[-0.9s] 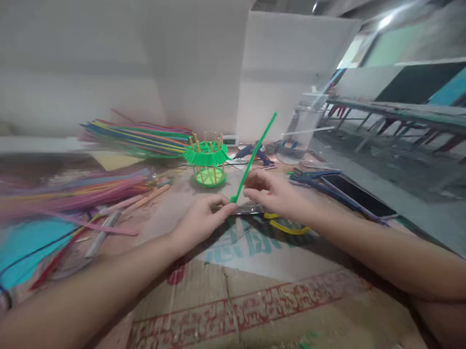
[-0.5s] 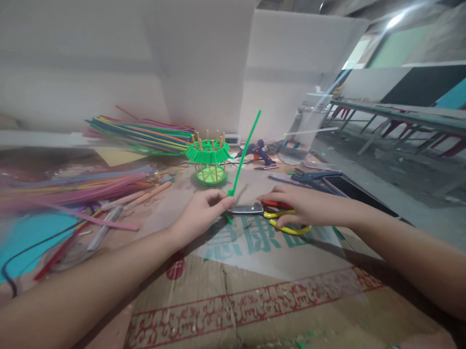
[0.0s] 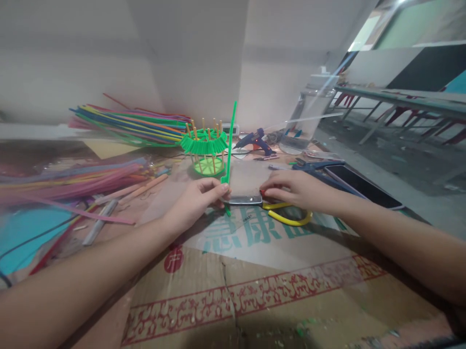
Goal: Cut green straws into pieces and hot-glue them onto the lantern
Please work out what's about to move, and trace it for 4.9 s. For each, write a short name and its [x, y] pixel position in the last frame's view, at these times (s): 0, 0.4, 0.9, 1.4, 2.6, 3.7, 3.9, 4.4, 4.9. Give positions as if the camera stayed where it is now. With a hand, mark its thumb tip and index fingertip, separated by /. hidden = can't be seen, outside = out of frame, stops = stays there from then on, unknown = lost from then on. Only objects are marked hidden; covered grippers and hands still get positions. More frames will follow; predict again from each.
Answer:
long green pipe-cleaner straw: [232, 142] [250, 138] [250, 137] [236, 130] [236, 155] hidden hidden hidden hidden
short green pipe-cleaner piece: [224, 180] [231, 190] [225, 182] [229, 185] [230, 183] hidden hidden hidden hidden
left hand: [233, 187]/[227, 197] [239, 197]/[234, 207] [233, 186]/[232, 196] [235, 189]/[232, 192] [231, 190]/[232, 192] [208, 173]/[209, 173] [211, 177]/[212, 177] stops
right hand: [264, 194]/[259, 194] [228, 192]/[236, 197] [234, 184]/[244, 189] [237, 185]/[241, 187] [230, 192]/[232, 198] [229, 153]/[231, 159] [226, 157]/[228, 163] [221, 160]/[225, 166] [219, 160]/[224, 165]

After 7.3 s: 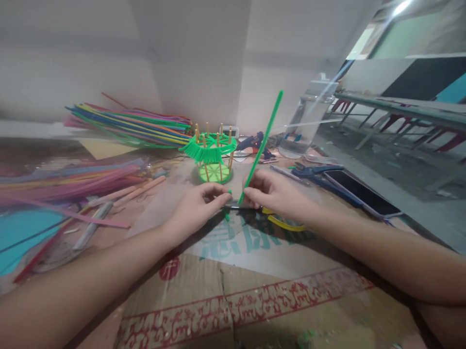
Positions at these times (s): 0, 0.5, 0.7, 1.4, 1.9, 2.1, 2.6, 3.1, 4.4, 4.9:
long green pipe-cleaner straw: [261, 147] [256, 152] [257, 150] [248, 159] [252, 158] [254, 159] [261, 160] stops
left hand: [232, 195]/[229, 199] [234, 200]/[235, 203] [236, 203]/[238, 204] [233, 198]/[233, 189] [233, 199]/[235, 185] [235, 202]/[236, 185] [238, 208]/[238, 205] [237, 208]/[235, 211] [239, 205]/[236, 211] [235, 200]/[234, 213]
right hand: [243, 192]/[246, 190] [235, 193]/[240, 195] [235, 193]/[240, 195] [236, 193]/[240, 195] [237, 189]/[238, 190] [234, 194]/[236, 197] [237, 190]/[239, 197] [234, 195]/[238, 201] [235, 200]/[241, 207] [234, 197]/[241, 204]

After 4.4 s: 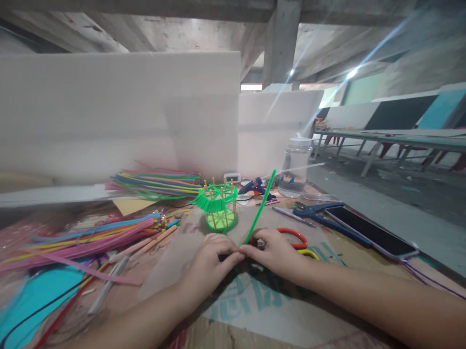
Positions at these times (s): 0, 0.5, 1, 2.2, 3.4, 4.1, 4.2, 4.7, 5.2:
long green pipe-cleaner straw: [261, 207] [259, 206] [258, 204] [254, 206] [253, 207] [255, 204] [256, 204] [251, 203] [254, 199]
left hand: [244, 253]/[242, 259] [240, 247]/[240, 262] [244, 254]/[244, 262] [241, 249]/[241, 263] [244, 259]/[243, 264] [243, 251]/[238, 271] [243, 252]/[238, 272] [246, 263]/[243, 266] [244, 255]/[240, 266]

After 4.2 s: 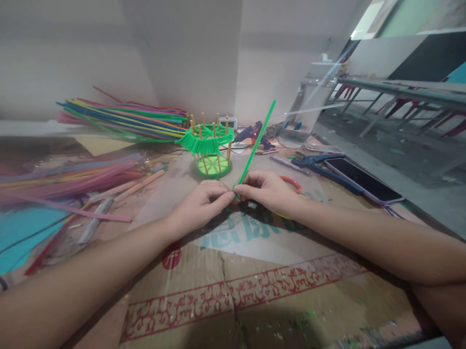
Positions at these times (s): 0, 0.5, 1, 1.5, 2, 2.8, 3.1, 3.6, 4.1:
long green pipe-cleaner straw: [256, 145] [250, 145] [255, 139] [249, 141] [254, 145] [257, 135] [259, 137] [255, 141] [259, 142]
left hand: [236, 195]/[231, 212] [239, 205]/[236, 207] [237, 197]/[233, 207] [239, 201]/[235, 211] [236, 190]/[232, 202] [236, 194]/[237, 201] [236, 196]/[236, 203] [237, 202]/[236, 204] [236, 198]/[235, 205]

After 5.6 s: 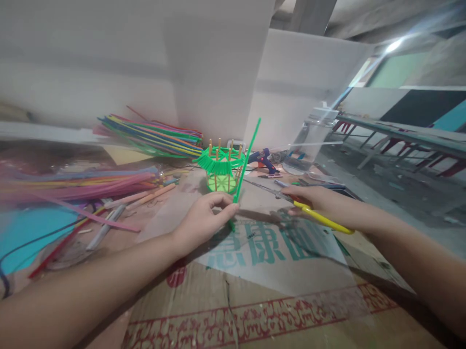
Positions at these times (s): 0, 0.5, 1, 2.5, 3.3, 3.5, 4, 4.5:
long green pipe-cleaner straw: [247, 161] [242, 155] [257, 166] [254, 166] [245, 218] [245, 218] [238, 226] [263, 184]
scissors with yellow and red handles: [290, 200] [291, 207] [278, 214] [280, 217] [270, 220] stops
right hand: [288, 213]/[278, 199] [292, 224]/[282, 211] [280, 235]/[272, 223] [278, 235]/[272, 224] [279, 227]/[260, 213] [272, 212]/[266, 208] [249, 204]/[244, 206] [247, 197]/[250, 206]

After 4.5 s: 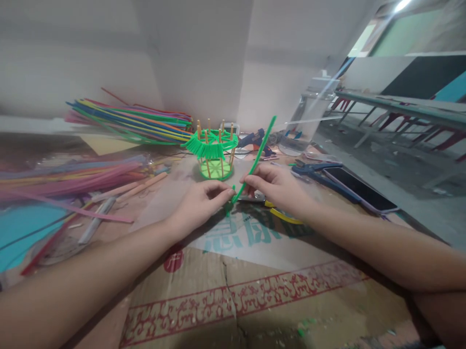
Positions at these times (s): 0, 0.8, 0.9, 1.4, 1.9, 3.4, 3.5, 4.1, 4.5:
long green pipe-cleaner straw: [255, 163] [243, 154] [244, 154] [259, 155] [262, 154] [252, 151] [252, 151] [261, 151] [264, 157]
left hand: [236, 192]/[233, 200] [237, 197]/[236, 204] [237, 197]/[236, 205] [239, 200]/[236, 208] [234, 193]/[237, 192] [239, 203]/[239, 209] [239, 203]/[239, 208] [240, 203]/[238, 211] [243, 208]/[240, 198]
right hand: [241, 179]/[245, 189] [236, 190]/[238, 190] [234, 194]/[240, 195] [240, 184]/[246, 190] [243, 183]/[248, 189] [237, 192]/[242, 197] [236, 193]/[243, 197] [237, 193]/[240, 196] [239, 189]/[240, 192]

